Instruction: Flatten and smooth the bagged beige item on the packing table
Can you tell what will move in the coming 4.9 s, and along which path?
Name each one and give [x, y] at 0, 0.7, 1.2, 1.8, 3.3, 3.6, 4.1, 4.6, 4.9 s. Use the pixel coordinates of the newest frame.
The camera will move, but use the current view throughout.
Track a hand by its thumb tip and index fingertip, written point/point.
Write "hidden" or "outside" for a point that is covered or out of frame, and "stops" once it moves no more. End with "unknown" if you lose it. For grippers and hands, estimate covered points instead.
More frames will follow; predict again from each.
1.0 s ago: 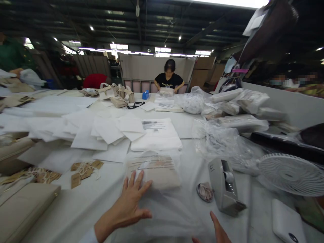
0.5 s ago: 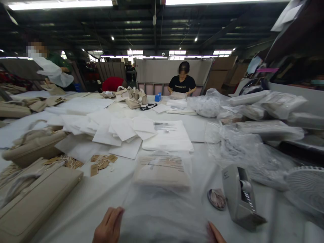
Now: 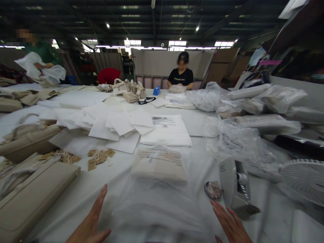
beige item in translucent plastic bag: [160, 171] [160, 178] [161, 170] [162, 174] [158, 177] [158, 177] [160, 178] [158, 177] [158, 176]
left hand: [109, 219]/[108, 191] [120, 193]/[124, 191] [121, 171]/[125, 168] [124, 170]/[124, 170] [129, 178]/[130, 186] [126, 184]/[125, 176] [171, 204]/[172, 184] [171, 203]/[171, 185] [164, 198]/[169, 186]

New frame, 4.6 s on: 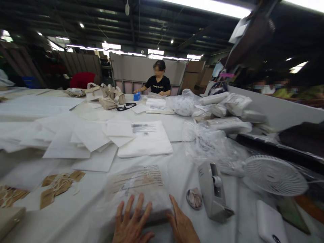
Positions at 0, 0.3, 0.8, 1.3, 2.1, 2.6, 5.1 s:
strip of clear tape: hidden hidden [223, 206] [229, 223] [160, 193] [150, 181] hidden
left hand: [151, 226]/[151, 203] [144, 221]/[149, 204] [143, 217]/[148, 203] [143, 218]/[148, 203] [151, 222]/[150, 201] [153, 223]/[150, 201] [113, 216]/[122, 201]
right hand: [173, 213]/[171, 197] [237, 207]/[232, 204] [232, 209]/[230, 210] [229, 224]/[226, 228] [163, 195]/[163, 205] [156, 183]/[155, 177] unknown

